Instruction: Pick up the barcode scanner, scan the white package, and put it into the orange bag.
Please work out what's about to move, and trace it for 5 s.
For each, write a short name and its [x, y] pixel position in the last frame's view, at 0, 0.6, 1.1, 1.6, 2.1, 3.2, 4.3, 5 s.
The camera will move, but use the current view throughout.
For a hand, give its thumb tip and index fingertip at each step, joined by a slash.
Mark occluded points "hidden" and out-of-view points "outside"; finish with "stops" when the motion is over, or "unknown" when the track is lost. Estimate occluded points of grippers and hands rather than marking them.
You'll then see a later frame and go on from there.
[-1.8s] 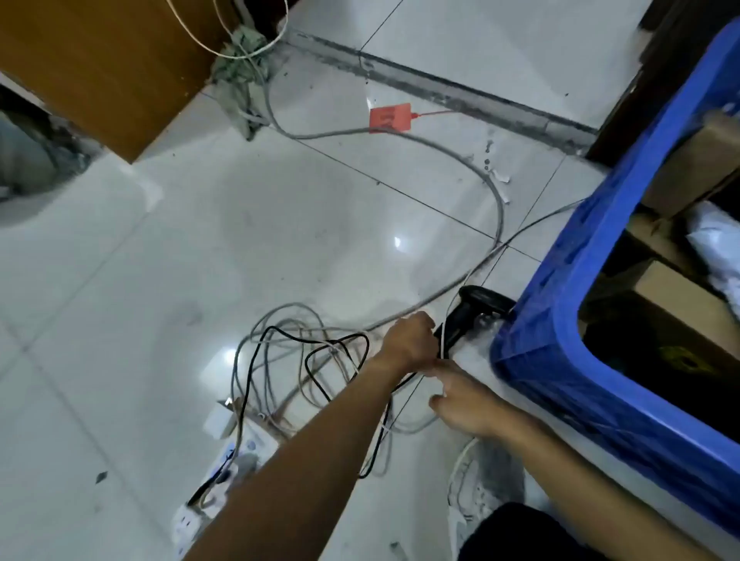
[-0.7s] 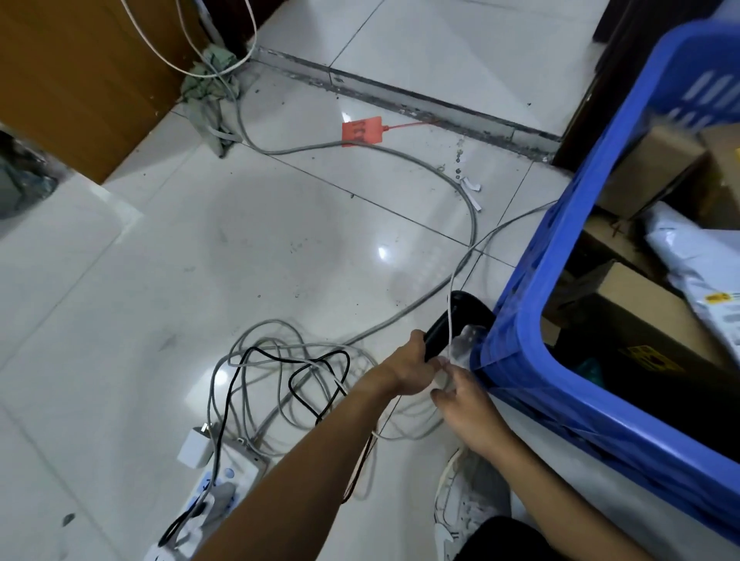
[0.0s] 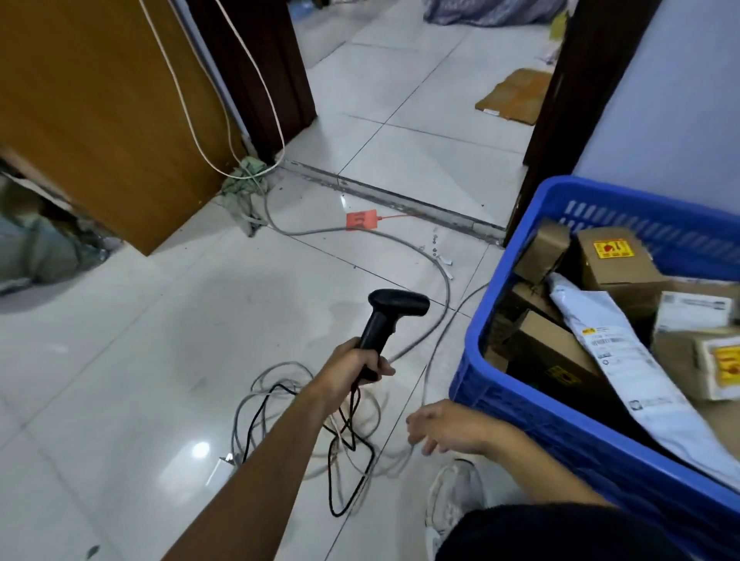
black barcode scanner: [384, 320] [584, 157] hidden outside outside outside outside outside
white plastic mailer package: [630, 370] [630, 370] [630, 370] [630, 370] [630, 370] [620, 375] outside outside
left hand: [380, 372]/[383, 354] [559, 295]/[572, 279] unknown
right hand: [410, 423]/[406, 429] [524, 327]/[523, 295] unknown

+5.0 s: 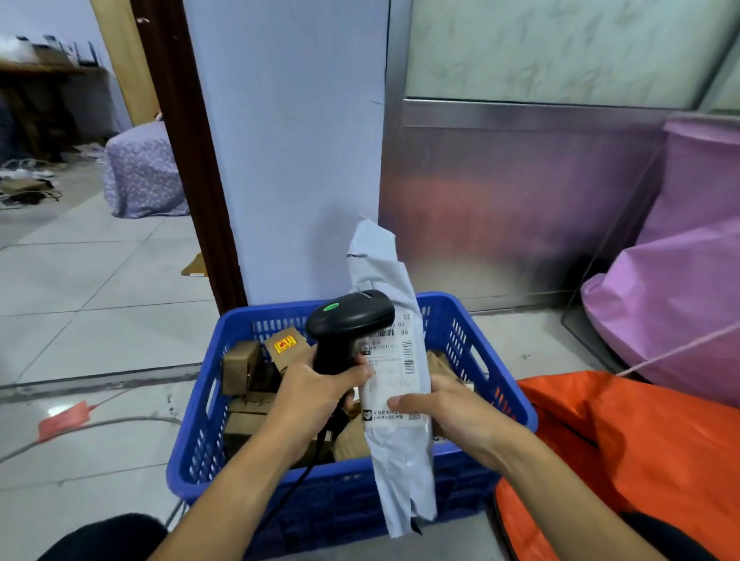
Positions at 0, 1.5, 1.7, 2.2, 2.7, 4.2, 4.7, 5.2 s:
black barcode scanner: [342, 333] [318, 349] [318, 349] [317, 350] [319, 349] [519, 382] [532, 403] [527, 405]
white plastic mailer package: [393, 376] [421, 317] [421, 318] [421, 319] [420, 318] [610, 496] [599, 560] [583, 534]
large orange zippered bag: [630, 457] [630, 457] [630, 457] [630, 457] [630, 457] [630, 457] [630, 457] outside
left hand: [367, 368]/[357, 365] [348, 356]/[344, 367] [347, 355]/[344, 362] [345, 357]/[343, 354] [347, 358]/[344, 360] [534, 393]/[536, 407] [543, 415]/[544, 422] [539, 417]/[539, 423]
right hand: [391, 403]/[379, 383] [416, 355]/[414, 338] [417, 355]/[414, 339] [416, 355]/[415, 338] [415, 356]/[414, 336] [618, 546]/[611, 527] outside/[600, 557] [682, 411]/[674, 416]

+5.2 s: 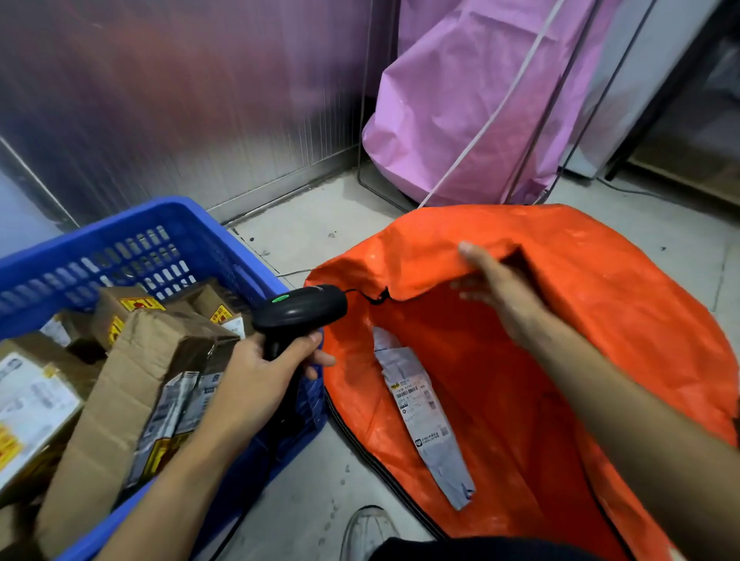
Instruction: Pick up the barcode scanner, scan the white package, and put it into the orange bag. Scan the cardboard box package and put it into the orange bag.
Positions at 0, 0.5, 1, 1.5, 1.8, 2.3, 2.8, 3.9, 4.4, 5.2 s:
black barcode scanner: [295, 324] [294, 329] [293, 324] [294, 328] [297, 326] [307, 340] [73, 388] outside outside outside
long cardboard box: [133, 416] [133, 416] [133, 416] [133, 416] [133, 416] [133, 416] [133, 416] [178, 396] [171, 402] [72, 384]
large orange zippered bag: [532, 364] [479, 330] [543, 440] [477, 460] [387, 441] outside stops
left hand: [313, 333]/[318, 339] [313, 338]/[317, 346] [311, 335]/[315, 347] [313, 338]/[318, 353] [313, 340]/[318, 352] [321, 357]/[321, 373] [121, 412]/[137, 400] outside outside outside
right hand: [457, 245]/[452, 253] [480, 49]/[474, 78] [444, 256]/[438, 270] [413, 238]/[390, 253] [409, 150]/[396, 148] [384, 312]/[396, 312] [384, 342]/[400, 363] [145, 336]/[192, 334] [53, 375]/[168, 358] outside

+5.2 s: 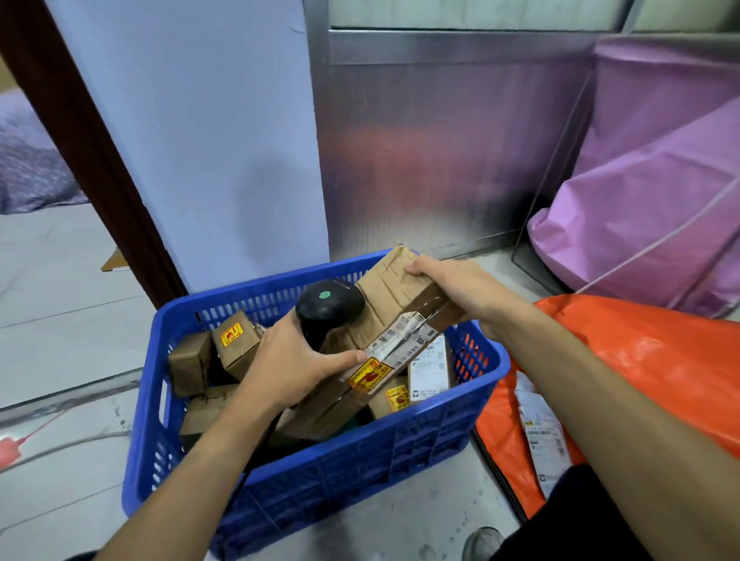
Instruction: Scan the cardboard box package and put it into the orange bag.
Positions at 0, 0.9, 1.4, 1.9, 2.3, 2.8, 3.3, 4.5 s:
black barcode scanner: [326, 312] [297, 295] [222, 301] [258, 315] [308, 306] [322, 313] [325, 318] [411, 330]
long cardboard box: [370, 341] [339, 346] [303, 294] [390, 305] [433, 313] [438, 322] [436, 326] [519, 295]
left hand: [372, 356]/[331, 306] [358, 324]/[307, 282] [260, 264]/[265, 271] [260, 265]/[289, 305] [331, 333]/[327, 334] [354, 329]/[337, 343] [352, 341]/[342, 347] [438, 345]/[435, 346]
right hand: [407, 263]/[414, 283] [352, 250]/[359, 262] [316, 317]/[326, 301] [397, 315]/[400, 301] [437, 326]/[443, 316] [442, 334]/[447, 325] [440, 336]/[448, 325] [556, 321]/[550, 306]

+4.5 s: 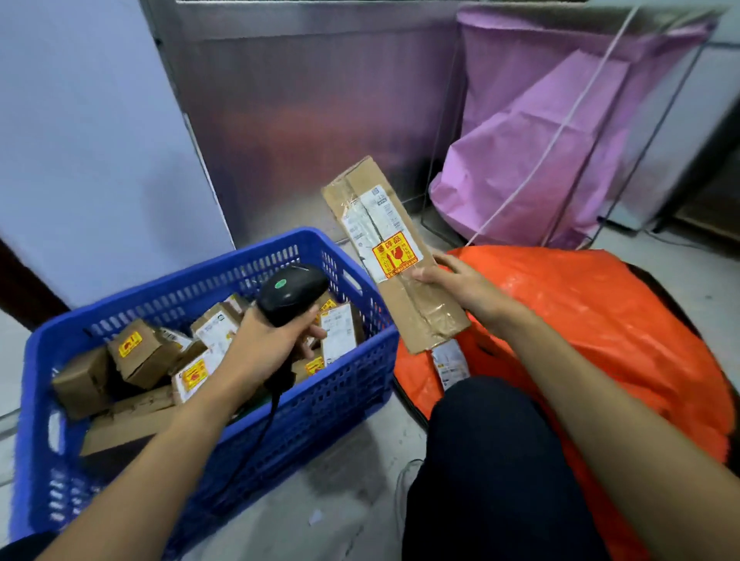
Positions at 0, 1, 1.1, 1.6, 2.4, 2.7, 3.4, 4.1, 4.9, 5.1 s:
black barcode scanner: [289, 303] [430, 355] [426, 356] [423, 354] [420, 359] [421, 356] [365, 312] [116, 321] [152, 301] [164, 297]
white plastic mailer package: [450, 363] [450, 363] [450, 363] [450, 363] [489, 374] [492, 375] [500, 378] stops
long cardboard box: [394, 254] [500, 366] [513, 361] hidden hidden hidden hidden hidden hidden hidden
left hand: [315, 312]/[315, 314] [444, 366]/[436, 377] [441, 365]/[435, 373] [438, 361]/[433, 370] [434, 368]/[429, 384] [436, 365]/[430, 380] [389, 328]/[383, 334] [154, 322]/[153, 332] [181, 304]/[180, 314] [192, 302]/[194, 314]
right hand: [408, 272]/[417, 260] [490, 390]/[503, 372] [494, 399]/[497, 394] unknown

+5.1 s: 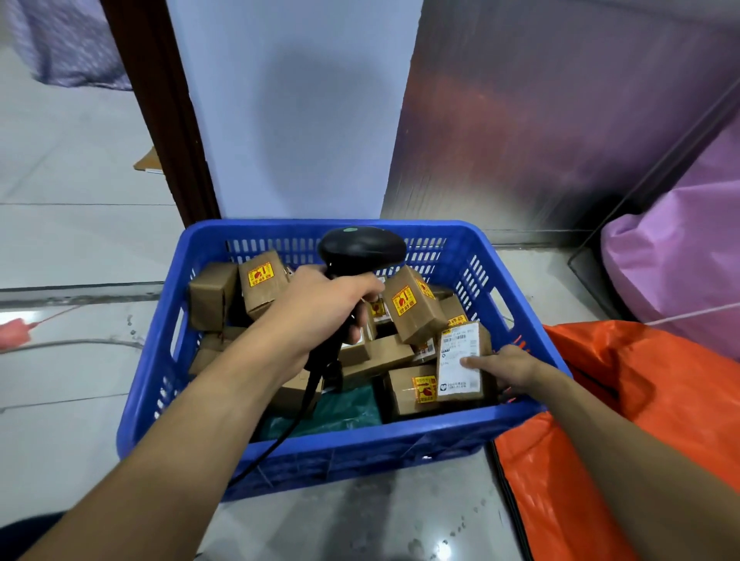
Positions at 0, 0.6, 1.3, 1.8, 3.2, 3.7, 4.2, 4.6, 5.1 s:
black barcode scanner: [354, 264] [389, 272] [402, 285] [403, 288] [554, 341] [604, 385] [578, 445] [597, 439] [648, 399]
small cardboard box with white label: [464, 361] [496, 296] [498, 297] [501, 297] [636, 498] [609, 501] [636, 496] [649, 500] [649, 500]
left hand: [382, 283]/[377, 298] [416, 288]/[418, 295] [426, 312]/[415, 321] [425, 313]/[414, 326] [588, 365]/[566, 375] [621, 411]/[605, 419] [596, 467]/[588, 474] [617, 462]/[601, 470] [668, 437]/[656, 432]
right hand: [464, 364]/[476, 369] [504, 303]/[514, 293] [505, 303]/[518, 288] [508, 299]/[522, 285] [632, 476]/[620, 511] [599, 516]/[592, 519] [621, 504]/[609, 509] [605, 553]/[604, 551] [647, 466]/[641, 473]

